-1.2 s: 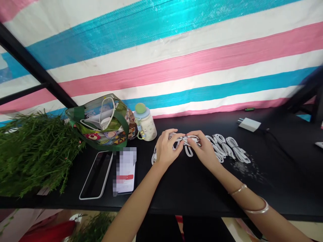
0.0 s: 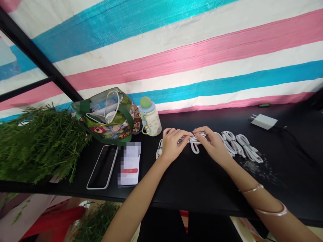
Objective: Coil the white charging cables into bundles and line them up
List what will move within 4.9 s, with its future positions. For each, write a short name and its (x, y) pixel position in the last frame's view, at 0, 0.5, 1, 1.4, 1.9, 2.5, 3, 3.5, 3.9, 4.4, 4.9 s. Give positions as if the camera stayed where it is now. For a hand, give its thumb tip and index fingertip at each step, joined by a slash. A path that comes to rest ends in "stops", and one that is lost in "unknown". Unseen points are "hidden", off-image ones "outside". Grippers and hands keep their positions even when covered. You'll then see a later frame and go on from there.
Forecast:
white charging cable: (191, 138) (192, 146) (195, 156) (195, 147) (195, 144) (195, 143) (195, 141) (204, 130) (203, 131) (208, 128) (210, 128)
left hand: (187, 135)/(190, 138) (192, 142)/(195, 146) (198, 147)/(199, 150) (196, 144)/(195, 144) (192, 141)/(196, 142) (193, 138)/(190, 141) (195, 134)/(184, 139) (196, 135)/(183, 139) (196, 137)/(184, 140) (193, 134)/(183, 138) (187, 128)/(176, 133)
right hand: (193, 133)/(192, 134) (195, 134)/(196, 140) (195, 135)/(197, 142) (199, 129)/(200, 135) (198, 130)/(198, 134) (199, 130)/(201, 134) (201, 132)/(201, 133) (215, 123)/(213, 125) (209, 123)/(212, 125) (216, 122)/(219, 124) (220, 120)/(222, 123)

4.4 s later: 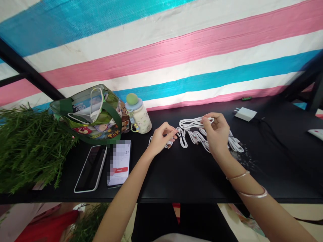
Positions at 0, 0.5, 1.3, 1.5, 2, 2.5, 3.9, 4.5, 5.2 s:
white charging cable: (194, 123) (196, 123) (196, 122) (190, 126) (183, 132) (180, 130) (181, 128) (185, 133) (187, 135)
left hand: (180, 130)/(171, 134) (173, 124)/(164, 129) (165, 132)/(169, 130) (173, 132)/(176, 126) (180, 140)/(182, 128) (176, 136)/(179, 127) (176, 134)/(178, 125) (183, 142)/(183, 128) (185, 143)/(186, 128)
right hand: (201, 117)/(203, 118) (204, 115)/(207, 117) (204, 115)/(206, 118) (195, 119)/(197, 121) (186, 126)/(188, 126) (186, 127)/(186, 125) (188, 124)/(188, 121) (190, 123)/(191, 120) (191, 123)/(191, 119)

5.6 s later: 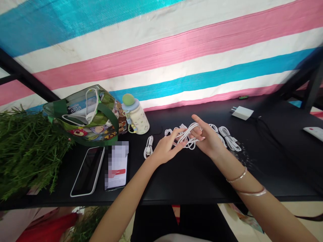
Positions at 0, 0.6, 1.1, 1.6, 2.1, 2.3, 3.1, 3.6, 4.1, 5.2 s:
white charging cable: (187, 134) (189, 134) (185, 134) (173, 125) (173, 124) (174, 125) (176, 128) stops
left hand: (185, 142)/(187, 131) (183, 141)/(186, 135) (179, 135)/(182, 134) (169, 124)/(171, 123) (169, 123)/(172, 123) (173, 125)/(174, 123) (174, 128)/(178, 124) (177, 130)/(175, 129) (173, 131)/(172, 133) (169, 134)/(175, 131)
right hand: (193, 118)/(189, 118) (193, 119)/(192, 120) (192, 120)/(188, 120) (179, 132)/(176, 131) (176, 134)/(177, 137) (175, 136)/(176, 136) (173, 136)/(174, 139) (171, 138)/(174, 141) (172, 138)/(173, 141) (176, 131)/(173, 132)

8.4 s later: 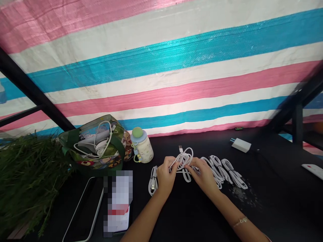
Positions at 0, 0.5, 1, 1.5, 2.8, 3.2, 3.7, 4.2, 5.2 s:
white charging cable: (183, 160) (182, 160) (183, 160) (183, 160) (183, 164) (184, 163) (184, 163) (185, 166) (187, 165)
left hand: (176, 161)/(176, 161) (176, 161)/(177, 159) (176, 162)/(178, 159) (176, 162)/(178, 159) (176, 161)/(181, 158) (176, 161)/(182, 160) stops
right hand: (185, 163)/(186, 168) (184, 164)/(186, 168) (184, 164)/(186, 169) (184, 165)/(185, 169) (183, 167)/(176, 168) (183, 166)/(178, 168) (184, 165)/(182, 170) (181, 168)/(178, 170) (184, 168)/(182, 172)

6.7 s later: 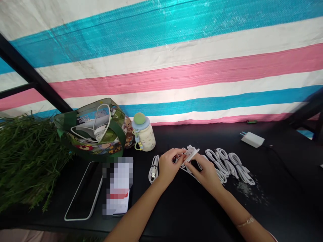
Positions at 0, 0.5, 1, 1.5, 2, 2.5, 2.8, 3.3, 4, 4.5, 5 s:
white charging cable: (190, 156) (190, 156) (189, 156) (188, 158) (190, 159) (188, 157) (183, 155) (180, 154) (178, 156) (179, 155) (177, 153)
left hand: (181, 155)/(187, 152) (182, 155)/(188, 154) (184, 155)/(187, 151) (194, 159)/(191, 161) (191, 159)/(192, 163) (189, 159)/(188, 163) (186, 153)/(183, 157) (181, 148)/(179, 152) (173, 141)/(173, 147) stops

